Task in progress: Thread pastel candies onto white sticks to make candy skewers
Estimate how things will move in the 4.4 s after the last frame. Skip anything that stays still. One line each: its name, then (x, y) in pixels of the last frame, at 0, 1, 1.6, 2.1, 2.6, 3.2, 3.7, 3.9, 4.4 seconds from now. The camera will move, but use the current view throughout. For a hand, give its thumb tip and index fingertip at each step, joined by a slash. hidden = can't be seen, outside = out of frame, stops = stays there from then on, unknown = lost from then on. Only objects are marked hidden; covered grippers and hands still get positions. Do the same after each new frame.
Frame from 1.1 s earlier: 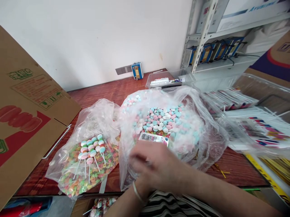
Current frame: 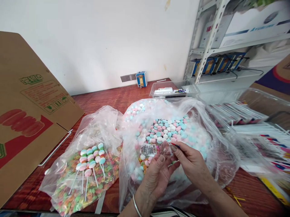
clear printed candy wrapper: (156, 149) (162, 152) (162, 152) (162, 151) (162, 152) (163, 153) (163, 153) (160, 152) (155, 156)
left hand: (164, 155)/(167, 145) (159, 145)/(159, 146) (159, 147)/(154, 147) (162, 148)/(157, 149) (164, 149)/(162, 150) (169, 152)/(166, 152) (168, 151)/(165, 153) (164, 150)/(165, 152) (149, 156)/(147, 155)
right hand: (172, 146)/(166, 145) (188, 154)/(181, 162) (178, 159)/(176, 155) (175, 160)/(171, 152) (176, 156)/(171, 150) (178, 159)/(171, 157) (175, 162)/(170, 157) (174, 163)/(173, 154) (175, 173)/(171, 158)

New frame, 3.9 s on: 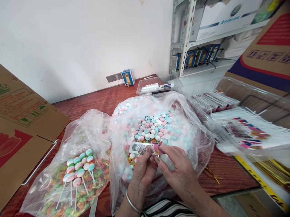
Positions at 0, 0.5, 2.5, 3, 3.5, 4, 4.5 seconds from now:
clear printed candy wrapper: (146, 149) (141, 153) (115, 152) (127, 147) (138, 143) (141, 142) (145, 143)
left hand: (150, 147)/(151, 148) (134, 155)/(133, 154) (117, 148)/(118, 149) (132, 145)/(132, 147) (141, 136)/(140, 139) (141, 135)/(145, 138) (145, 136)/(149, 138)
right hand: (157, 158)/(156, 149) (155, 167)/(150, 154) unknown

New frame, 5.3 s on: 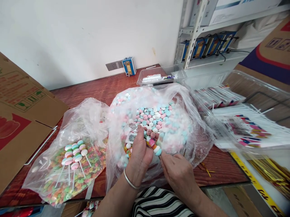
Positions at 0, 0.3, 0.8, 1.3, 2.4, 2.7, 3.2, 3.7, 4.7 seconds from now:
pastel candy skewer: (150, 142) (147, 138) (147, 141) (150, 138) (156, 139) (152, 135) (159, 131) (160, 134) (161, 136)
clear printed candy wrapper: (143, 134) (141, 132) (140, 133) (147, 134) (154, 136) (150, 133) (159, 130) (159, 133) (160, 135)
left hand: (141, 124)/(146, 130) (141, 124)/(146, 128) (139, 122)/(140, 127) (145, 124)/(149, 126) (152, 127)/(155, 131) (155, 127)/(155, 132) (164, 136)/(165, 138) (162, 143)/(162, 150) (163, 144)/(161, 152)
right hand: (162, 157)/(160, 158) (163, 157)/(160, 154) (163, 159)/(162, 166) (162, 150)/(161, 158) (165, 150)/(161, 152) (163, 149)/(159, 153) (168, 147)/(164, 148) (164, 147)/(163, 156) (165, 152)/(165, 159)

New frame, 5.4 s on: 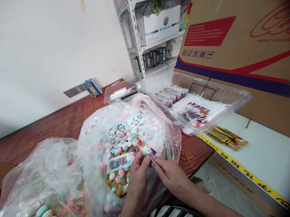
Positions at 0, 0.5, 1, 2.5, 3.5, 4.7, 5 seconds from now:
clear printed candy wrapper: (142, 145) (146, 147) (145, 147) (144, 148) (138, 150) (136, 147) (136, 142)
left hand: (150, 154)/(152, 151) (151, 156)/(147, 153) (146, 155)/(147, 154) (139, 148)/(141, 146) (140, 146)/(139, 144) (152, 155)/(154, 156) (146, 154)/(148, 157)
right hand: (154, 164)/(155, 172) (151, 161)/(155, 171) (151, 160)/(152, 168) (153, 154)/(147, 153) (154, 159)/(154, 152) (154, 160)/(156, 170) (151, 161)/(151, 167)

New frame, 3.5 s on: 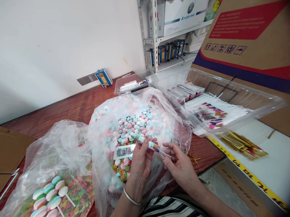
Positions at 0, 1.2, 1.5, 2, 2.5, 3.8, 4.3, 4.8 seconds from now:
pastel candy skewer: (148, 143) (146, 140) (146, 137) (150, 135) (146, 142) (158, 143) (180, 140) (175, 137)
clear printed candy wrapper: (146, 142) (144, 139) (144, 135) (149, 133) (143, 140) (158, 141) (183, 139) (177, 135)
left hand: (148, 139)/(146, 137) (160, 149)/(161, 151) (154, 148)/(155, 150) (155, 147)/(161, 154) (159, 149)/(159, 149) (162, 155)/(161, 161) (166, 149)/(169, 155) (162, 149)/(166, 144)
right hand: (161, 153)/(162, 147) (161, 155)/(161, 164) (159, 155)/(157, 160) (160, 147)/(160, 144) (160, 146)/(161, 153) (198, 149)/(196, 153) (175, 155)/(173, 159) (168, 148)/(169, 152)

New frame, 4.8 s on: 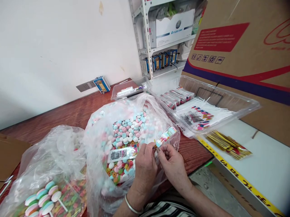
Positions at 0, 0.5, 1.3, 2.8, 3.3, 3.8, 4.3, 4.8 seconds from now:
pastel candy skewer: (164, 138) (154, 132) (154, 134) (140, 150) (82, 216) hidden hidden hidden
clear printed candy wrapper: (166, 136) (154, 130) (154, 131) (139, 149) (82, 216) hidden hidden hidden
clear printed candy wrapper: (123, 154) (123, 154) (123, 154) (123, 154) (123, 154) (122, 154) (119, 154) (117, 154)
gold twist tie: (155, 146) (153, 144) (150, 146) (143, 151) hidden hidden hidden hidden
left hand: (152, 150)/(156, 146) (154, 145)/(153, 145) (149, 147)/(152, 150) (125, 167)/(147, 153) (91, 202)/(95, 196) outside (142, 161)/(148, 157) (119, 146)/(120, 146)
right hand: (157, 148)/(158, 153) (155, 144)/(156, 141) (153, 147)/(155, 157) (145, 155)/(149, 162) (115, 168)/(114, 163) (132, 150)/(129, 143) (131, 142)/(125, 142) (125, 146)/(129, 147)

